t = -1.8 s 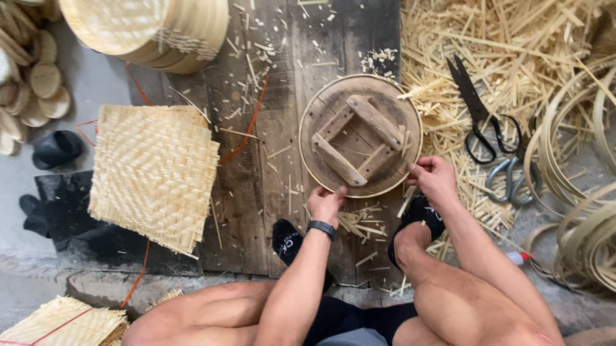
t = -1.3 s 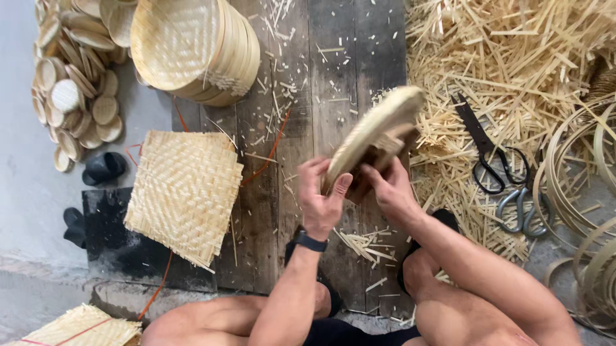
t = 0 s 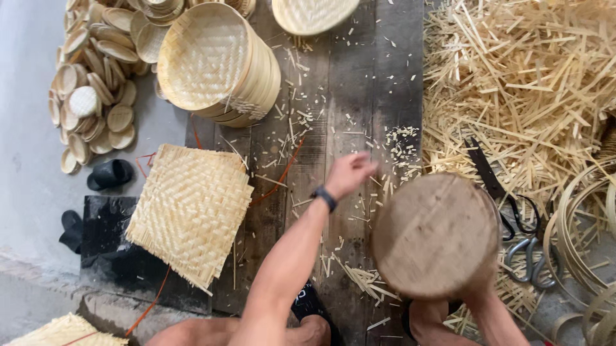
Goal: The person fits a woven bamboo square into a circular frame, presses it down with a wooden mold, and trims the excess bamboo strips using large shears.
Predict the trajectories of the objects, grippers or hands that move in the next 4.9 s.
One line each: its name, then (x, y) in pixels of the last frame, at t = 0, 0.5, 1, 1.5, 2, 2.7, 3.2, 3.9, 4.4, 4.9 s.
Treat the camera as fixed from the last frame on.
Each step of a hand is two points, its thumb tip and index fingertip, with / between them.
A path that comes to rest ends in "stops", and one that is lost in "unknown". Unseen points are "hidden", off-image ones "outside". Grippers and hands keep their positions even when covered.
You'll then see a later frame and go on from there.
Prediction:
round wooden mold: (435, 236) (404, 214) (353, 185) (353, 185) (353, 185) (353, 185) hidden hidden hidden hidden
woven bamboo square: (191, 213) (177, 211) (154, 224) (359, 199) (362, 197) (379, 186) (358, 190) (357, 196) (360, 205) (360, 205)
thin bamboo ring frame: hidden hidden hidden hidden hidden hidden hidden outside (405, 212) (395, 217)
left hand: (371, 167)/(365, 153) (232, 240)/(207, 225) (198, 224)/(197, 224) (357, 258)/(344, 232) (316, 209)/(309, 207) (343, 238)/(343, 235) (309, 211)/(296, 203) (352, 234)/(336, 190) (262, 153)/(318, 158) (270, 206)/(297, 210)
right hand: (483, 244)/(459, 225) (439, 244)/(426, 227) (412, 244)/(405, 245) (430, 221)/(434, 221) (410, 229)/(433, 208) (365, 235)/(368, 203) (362, 235)/(362, 202) outside outside/(473, 338) (535, 261)/(501, 220)

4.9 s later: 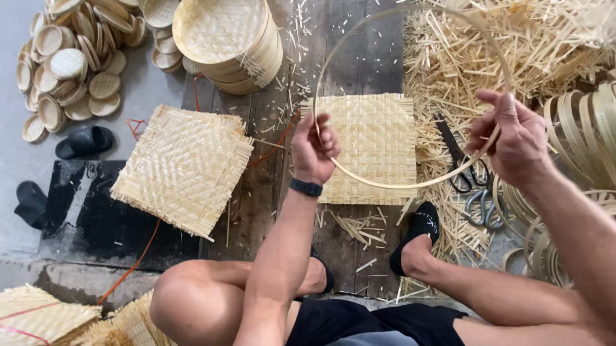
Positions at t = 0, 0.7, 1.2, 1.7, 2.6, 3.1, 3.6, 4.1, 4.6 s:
thin bamboo ring frame: (412, 96) (393, 157) (396, 161) (388, 147) (383, 124) (366, 134) (365, 138) (365, 143) (367, 152)
left hand: (307, 110)/(328, 115) (325, 111)/(322, 131) (325, 120)/(330, 135) (314, 115)/(314, 134) (292, 125)/(301, 140) (310, 144)/(303, 132) (315, 147)/(309, 137) (313, 153)/(308, 144) (317, 151)/(312, 144)
right hand: (502, 94)/(476, 92) (468, 109)/(465, 132) (476, 112)/(475, 144) (474, 115)/(465, 143) (474, 111)/(466, 146) (422, 133)/(426, 125) (417, 137)/(421, 130) (416, 142)/(421, 137) (417, 147)/(424, 142)

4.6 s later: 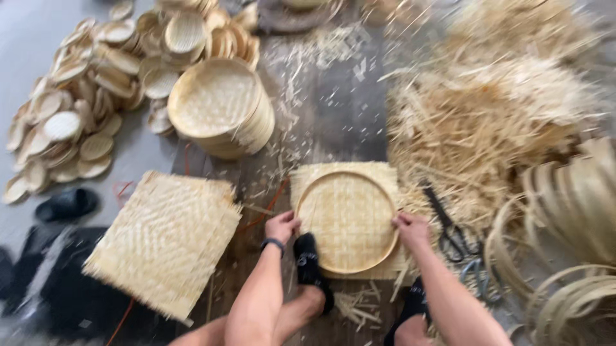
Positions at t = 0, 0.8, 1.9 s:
left hand: (299, 218)/(295, 211) (332, 172)/(323, 159) (339, 169)/(335, 176)
right hand: (393, 218)/(398, 213) (324, 251)/(324, 226) (360, 170)/(366, 175)

